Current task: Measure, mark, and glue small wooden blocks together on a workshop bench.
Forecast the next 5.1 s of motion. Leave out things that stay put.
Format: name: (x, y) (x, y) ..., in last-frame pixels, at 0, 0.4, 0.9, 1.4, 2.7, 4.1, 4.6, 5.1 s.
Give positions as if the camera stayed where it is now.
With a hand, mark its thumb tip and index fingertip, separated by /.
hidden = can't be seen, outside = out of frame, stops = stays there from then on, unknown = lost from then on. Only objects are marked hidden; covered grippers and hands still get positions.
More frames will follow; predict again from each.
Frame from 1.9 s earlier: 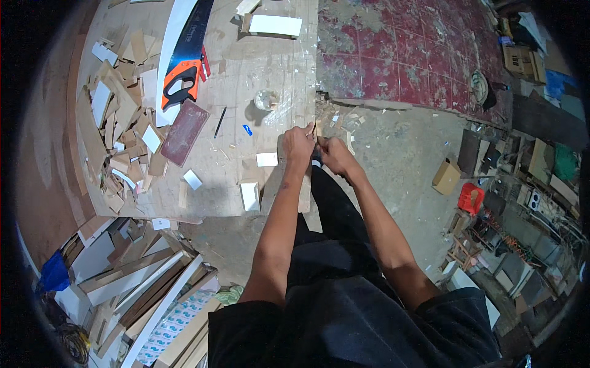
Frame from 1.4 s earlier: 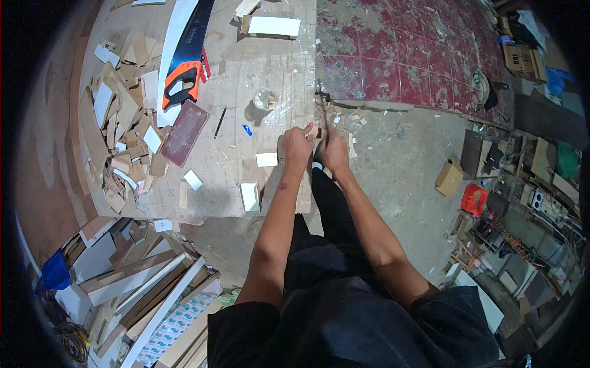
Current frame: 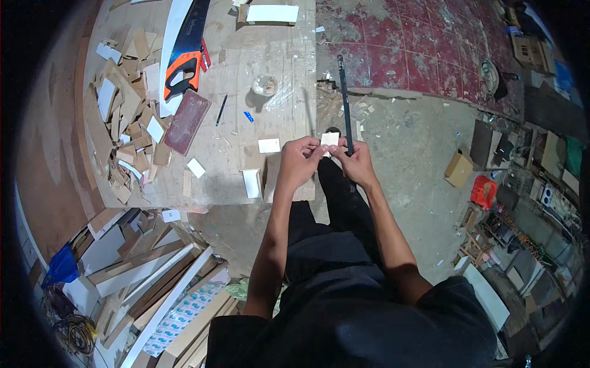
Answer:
thin dark hacksaw blade: (346, 104) (335, 109) (335, 115) (336, 114) (338, 107) (322, 125) stops
small white-faced wood piece: (330, 139) (326, 147) (317, 151) (313, 128) (317, 127) stops
left hand: (326, 147)/(324, 149) (323, 153)/(323, 159) (315, 145)/(313, 144) (303, 109)/(300, 106) (314, 133)/(316, 121) (315, 128)/(313, 123) stops
right hand: (330, 149)/(331, 152) (330, 156)/(338, 160) (324, 153)/(325, 148) (318, 126)/(320, 130) (325, 122)/(326, 127) (326, 137)/(324, 135) stops

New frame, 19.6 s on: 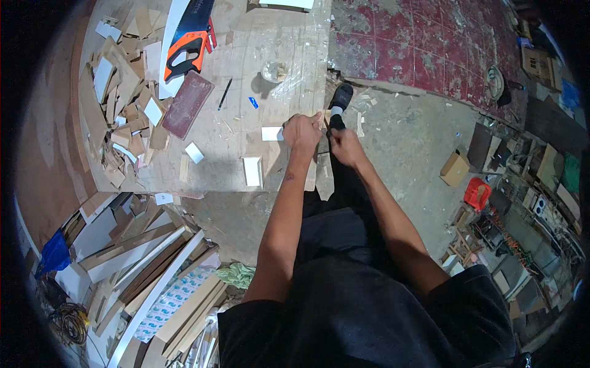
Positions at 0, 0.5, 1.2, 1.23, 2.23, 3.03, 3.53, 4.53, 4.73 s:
thin dark hacksaw blade: (328, 129) (327, 130) (327, 134) (325, 132) (326, 135) (324, 135) (326, 134) (331, 127) (344, 111)
right hand: (330, 138)/(332, 140) (330, 138)/(331, 138) (332, 139)/(331, 140) (332, 138)/(331, 138) (330, 143)/(332, 145) (329, 143)/(329, 142) (331, 145)/(332, 147) (331, 134)/(332, 134) (333, 123)/(333, 125)

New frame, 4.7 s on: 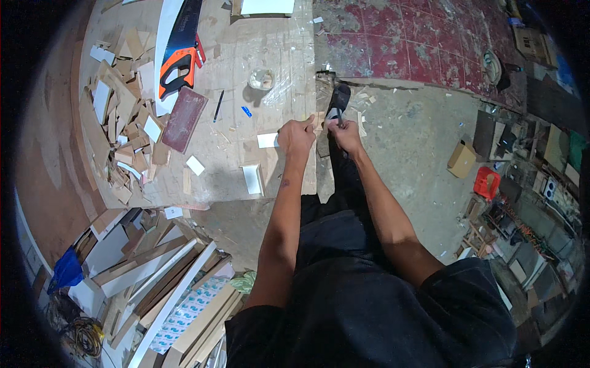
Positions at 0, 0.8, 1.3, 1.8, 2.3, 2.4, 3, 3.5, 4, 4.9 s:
thin dark hacksaw blade: (338, 110) (325, 114) (327, 127) (349, 90) (301, 113) (308, 109) (335, 118) (321, 113) (329, 110) (306, 114)
small white-faced wood piece: (320, 121) (318, 123) (317, 129) (347, 125) (324, 171) (318, 172) (322, 155) (335, 152) (335, 145) (319, 168)
small tan wood offcut: hidden hidden (309, 125) (308, 123) (280, 129) stops
left hand: (311, 126)/(312, 119) (310, 127)/(308, 119) (306, 128)/(306, 120) (305, 130)/(310, 119) (307, 162)/(309, 158) (311, 172)/(312, 161) (322, 160)/(323, 152) (331, 152)/(334, 145) (333, 146)/(337, 140) (322, 167)/(314, 166)
right hand: (328, 124)/(329, 126) (319, 125)/(317, 130) (318, 135)/(316, 141) (349, 134)/(348, 138) (332, 172)/(333, 170) (330, 171)/(329, 171) (355, 174)/(352, 160) (352, 178)/(353, 153) (352, 167)/(353, 157) (350, 203)/(350, 179)

